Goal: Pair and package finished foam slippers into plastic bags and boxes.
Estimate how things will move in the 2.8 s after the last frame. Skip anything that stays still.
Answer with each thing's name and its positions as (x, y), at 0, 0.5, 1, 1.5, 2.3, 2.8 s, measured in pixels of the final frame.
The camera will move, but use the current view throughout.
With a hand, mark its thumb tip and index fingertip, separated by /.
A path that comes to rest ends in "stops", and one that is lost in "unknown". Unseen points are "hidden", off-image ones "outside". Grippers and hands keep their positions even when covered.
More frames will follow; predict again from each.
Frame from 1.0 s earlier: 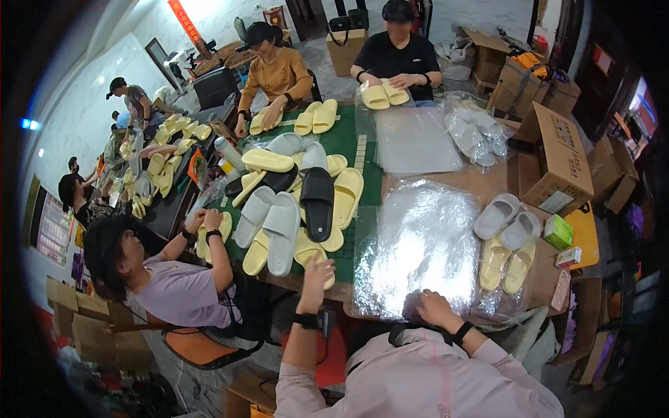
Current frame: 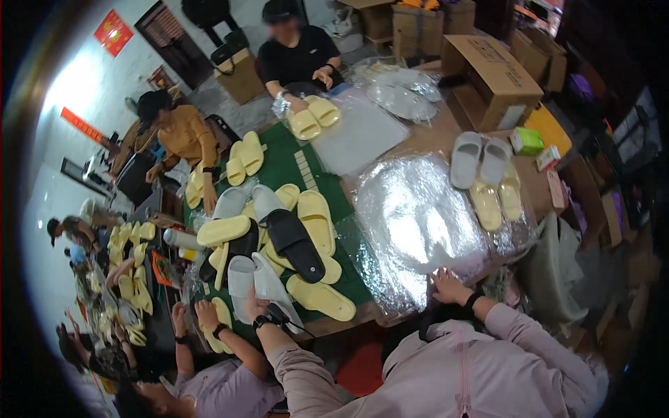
pair of light grey foam slippers: (258, 289) (253, 270) (395, 236) (435, 239) stops
left hand: (251, 287)/(256, 291) (268, 283)/(249, 274) (372, 241)/(376, 231) (416, 259)/(419, 259) (424, 279)/(424, 283) (414, 276)/(415, 277)
right hand: (434, 296)/(432, 273) (434, 288)/(426, 272) (436, 273)/(434, 260) (471, 281)/(470, 280) (462, 321)/(461, 325) (466, 324)/(469, 324)

